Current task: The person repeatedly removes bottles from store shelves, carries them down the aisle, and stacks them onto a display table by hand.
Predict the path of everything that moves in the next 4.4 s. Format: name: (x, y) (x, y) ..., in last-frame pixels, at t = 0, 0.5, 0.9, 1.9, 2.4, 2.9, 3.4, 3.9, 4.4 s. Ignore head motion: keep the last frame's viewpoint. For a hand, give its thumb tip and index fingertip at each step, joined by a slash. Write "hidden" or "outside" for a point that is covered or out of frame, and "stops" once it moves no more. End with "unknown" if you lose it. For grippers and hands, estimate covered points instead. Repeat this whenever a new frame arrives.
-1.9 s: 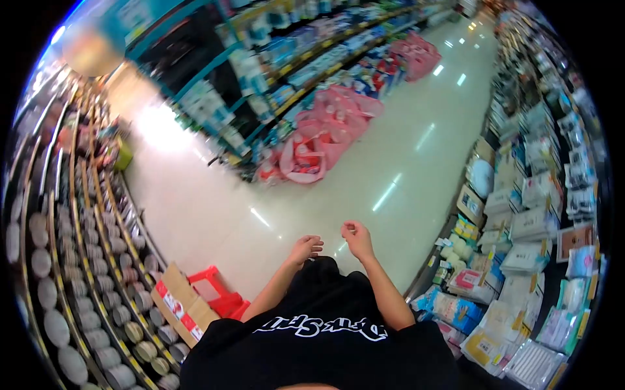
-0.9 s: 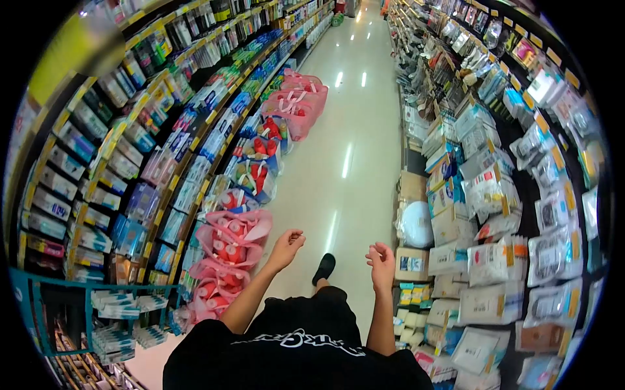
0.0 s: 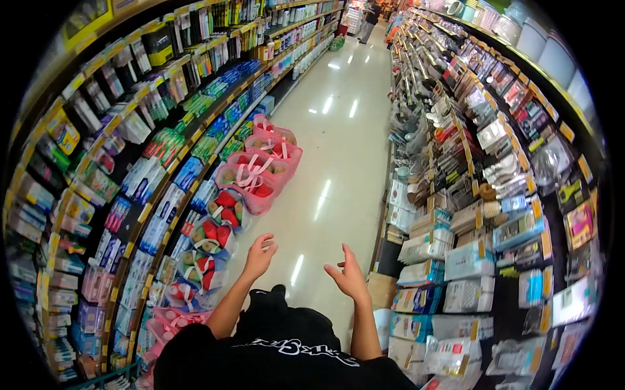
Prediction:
white body wash bottle with blue cap: hidden hidden hidden (297, 14) (297, 14) (297, 14) (295, 15) (294, 17) (311, 25)
left hand: (276, 247)/(271, 236) (324, 164)/(315, 159) (333, 119)/(323, 119) (330, 59)/(325, 61) (316, 49)/(312, 51) (301, 19)/(301, 22) (291, 10)/(287, 13) (296, 16)/(291, 15) (316, 24)/(309, 24)
right hand: (327, 267)/(345, 245) (361, 178)/(373, 169) (362, 108)/(364, 104) (352, 62)/(352, 61) (331, 39)/(329, 37) (307, 21)/(305, 17) (290, 11)/(287, 11) (298, 14)/(296, 11) (317, 20)/(311, 19)

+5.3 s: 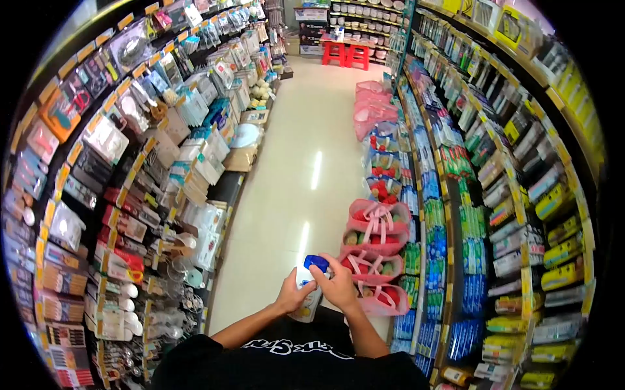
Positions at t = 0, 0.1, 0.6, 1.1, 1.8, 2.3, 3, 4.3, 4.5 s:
white body wash bottle with blue cap: (310, 286) (303, 252) (287, 130) (306, 77) (316, 44) (323, 31) (328, 24) (341, 30) (340, 33)
left hand: (315, 282)/(311, 270) (308, 251)/(304, 240) (291, 128)/(288, 127) (311, 74)/(308, 75) (319, 41)/(317, 44) (324, 28)/(322, 30) (330, 24)/(327, 25) (340, 29)/(339, 31) (339, 32)/(339, 34)
right hand: (314, 270)/(321, 256) (309, 236)/(314, 222) (287, 113)/(290, 108) (310, 66)/(313, 65) (318, 37)/(319, 37) (326, 28)/(325, 30) (328, 20)/(329, 21) (340, 27)/(342, 27) (340, 30)/(342, 30)

